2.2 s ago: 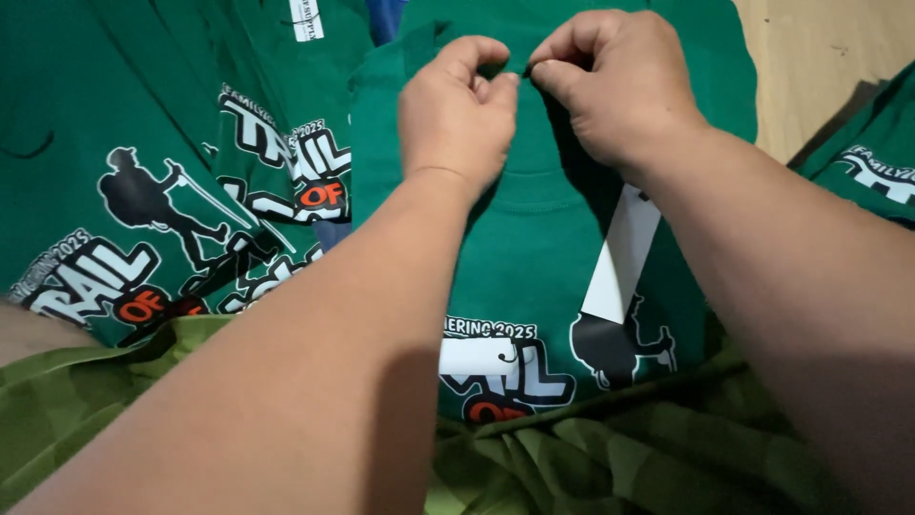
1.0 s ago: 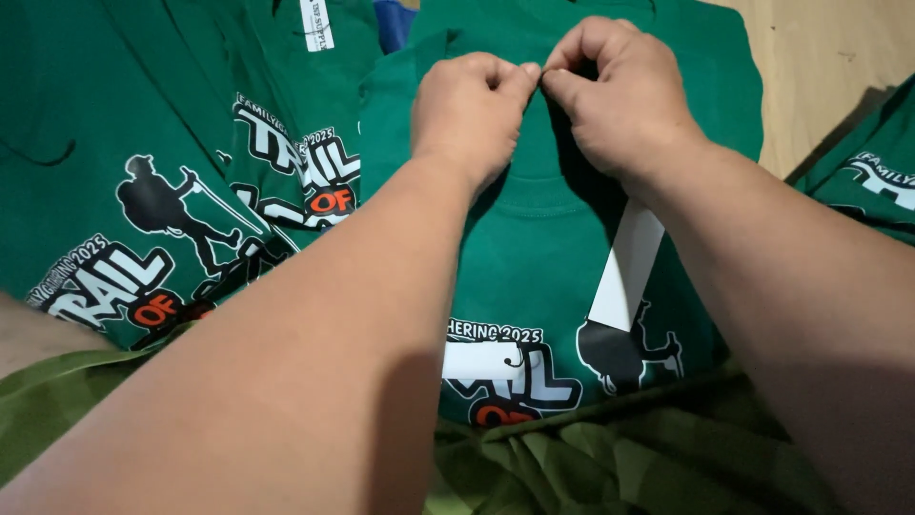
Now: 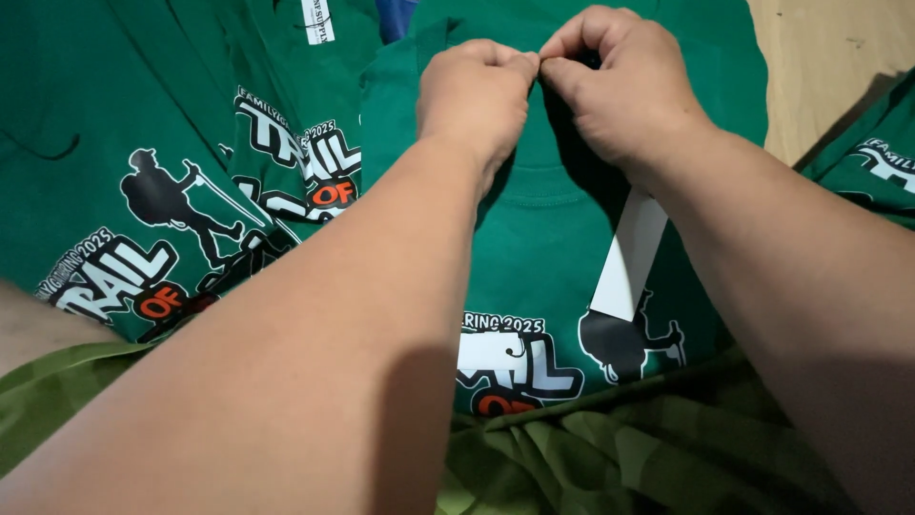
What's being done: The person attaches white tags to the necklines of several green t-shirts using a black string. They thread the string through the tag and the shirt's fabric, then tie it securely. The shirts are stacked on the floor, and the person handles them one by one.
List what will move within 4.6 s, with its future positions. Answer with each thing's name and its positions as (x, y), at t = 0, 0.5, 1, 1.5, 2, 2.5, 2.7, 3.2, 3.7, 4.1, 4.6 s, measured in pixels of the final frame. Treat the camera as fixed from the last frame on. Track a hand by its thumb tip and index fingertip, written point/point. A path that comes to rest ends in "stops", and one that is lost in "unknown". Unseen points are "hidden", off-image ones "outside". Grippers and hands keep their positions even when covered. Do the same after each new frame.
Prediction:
green printed t-shirt: (546, 246) (549, 245) (544, 246) (548, 245) (552, 275) (552, 275) (552, 275) (552, 275) (552, 275) (552, 275) (542, 269)
white hang tag with black string: (629, 250) (629, 250) (629, 250) (629, 250) (629, 250) (617, 132) (602, 117) (552, 123) (570, 149) (577, 146) (579, 119)
left hand: (525, 63)/(529, 76) (526, 65)/(534, 81) (524, 73)/(534, 76) (504, 58)/(515, 65) (455, 97)/(465, 101) (494, 176)/(490, 173) (512, 207)/(530, 212) (528, 201)/(536, 205) (546, 211)/(551, 210) (538, 201)/(549, 194) (492, 194)/(503, 188)
right hand: (555, 72)/(547, 69) (556, 74)/(546, 66) (558, 77)/(558, 77) (565, 68)/(550, 54) (694, 138)/(690, 127) (634, 169)/(640, 147) (592, 125)/(605, 129) (583, 158)/(555, 118) (575, 154)/(619, 124) (562, 159)/(574, 142) (553, 132)/(560, 125)

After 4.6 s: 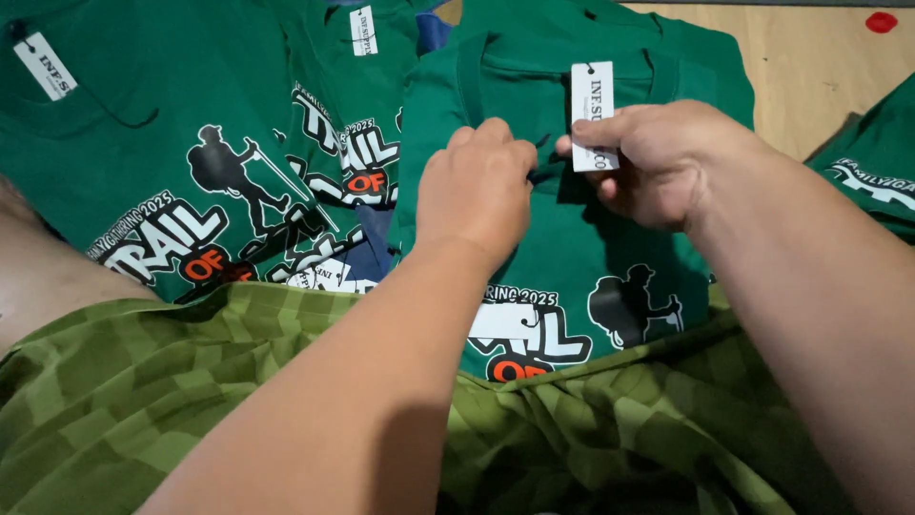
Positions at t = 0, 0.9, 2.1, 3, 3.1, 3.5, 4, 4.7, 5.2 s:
green printed t-shirt: (558, 243) (544, 247) (555, 238) (543, 246) (541, 250) (538, 252) (538, 256) (146, 357) outside
white hang tag with black string: (593, 116) (563, 95) (583, 105) (547, 132) stops
left hand: (512, 182)/(522, 177) (502, 163)/(512, 150) (524, 160)/(519, 157) (459, 109)/(493, 34) (459, 102)/(493, 27) (434, 142)/(434, 78) (436, 171)/(435, 170) outside outside
right hand: (569, 128)/(574, 125) (564, 112)/(561, 102) (586, 153)/(597, 149) (665, 130)/(613, 60) (654, 121)/(616, 45) (652, 135)/(656, 112) (660, 206)/(648, 205) (148, 145)/(160, 148) outside

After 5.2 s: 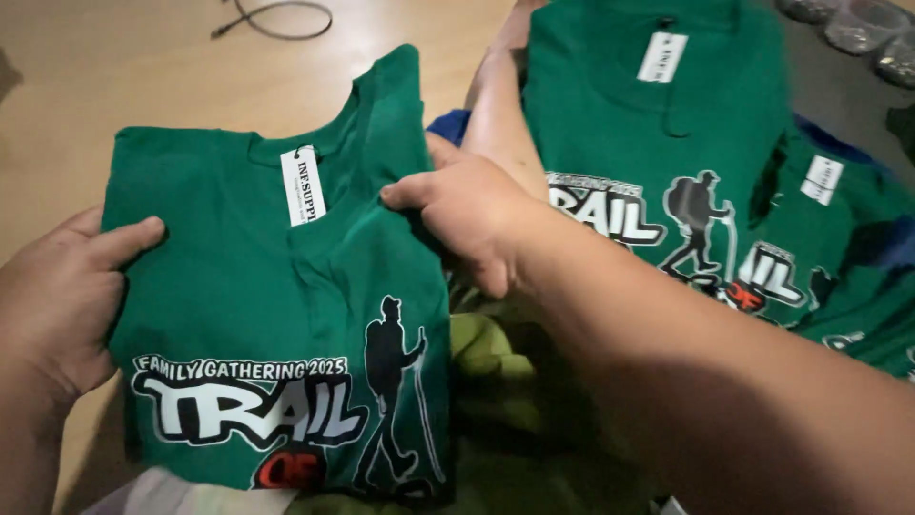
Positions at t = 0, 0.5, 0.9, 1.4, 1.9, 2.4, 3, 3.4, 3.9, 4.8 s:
green printed t-shirt: (279, 315) (228, 232) (237, 252) (201, 238) (379, 266) stops
pair of white hang tags: outside outside outside outside outside outside outside outside (908, 370) (702, 291)
left hand: (146, 230)/(159, 212) (71, 215)/(60, 162) (249, 271)/(200, 236) (269, 263)/(216, 237) (690, 380)/(635, 343) (698, 483)/(705, 476) (689, 493)/(711, 472) (896, 424)/(871, 365) (773, 308)/(732, 262) (597, 258)/(596, 241)
right hand: (402, 196)/(387, 158) (342, 162)/(341, 150) (358, 288)/(327, 262) (360, 246)/(338, 226) (723, 288)/(698, 270) outside outside/(909, 473) outside outside outside/(913, 496)

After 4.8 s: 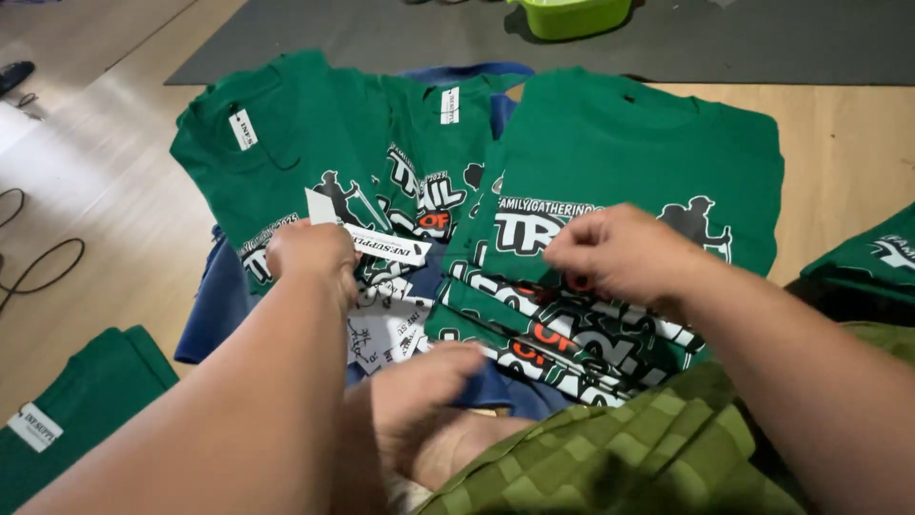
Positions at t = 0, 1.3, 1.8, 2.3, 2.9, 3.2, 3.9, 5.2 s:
green printed t-shirt: (636, 193) (653, 172) (648, 183) (596, 292) (597, 287) (589, 294) (584, 294) (589, 303)
pair of white hang tags: (365, 236) (613, 254) (613, 254) hidden hidden hidden hidden hidden
left hand: (331, 256)/(328, 243) (590, 243)/(628, 210) (568, 250)/(577, 253) (499, 349)/(519, 359) (573, 221)/(575, 161) (571, 208)/(571, 176) (582, 213)/(571, 200) (585, 198)/(583, 180)
right hand: (551, 259)/(555, 269) (663, 248)/(673, 222) (692, 269)/(667, 263) (651, 241)/(633, 246) (613, 221)/(617, 227) (609, 206)/(616, 219) (605, 201)/(610, 214) (607, 196)/(602, 202)

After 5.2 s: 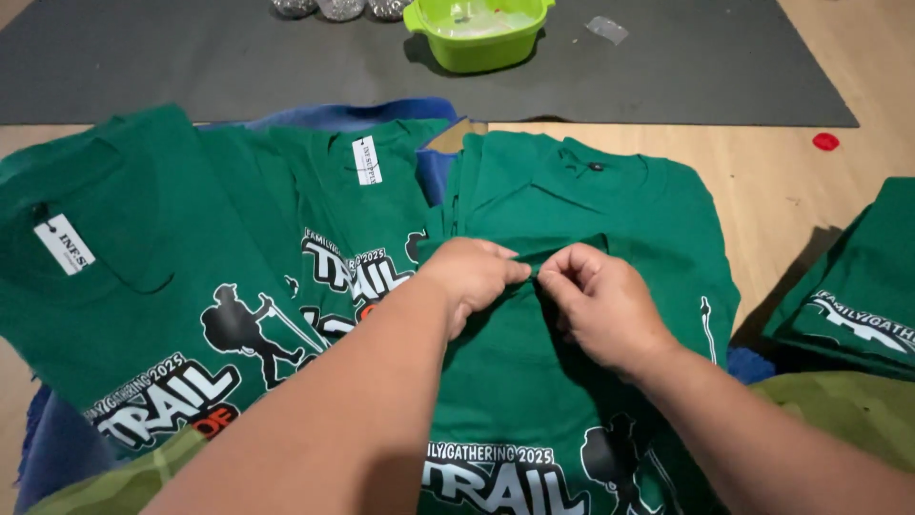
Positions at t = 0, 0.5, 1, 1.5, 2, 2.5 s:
left hand: (521, 279)/(512, 251) (525, 282)/(513, 254) (515, 273)/(511, 252) (536, 274)/(515, 253) (508, 261)/(515, 246) (516, 255)/(529, 250)
right hand: (547, 283)/(541, 289) (550, 281)/(544, 284) (550, 275)/(542, 278) (553, 272)/(546, 276) (554, 267)/(550, 269) (555, 266)/(551, 270)

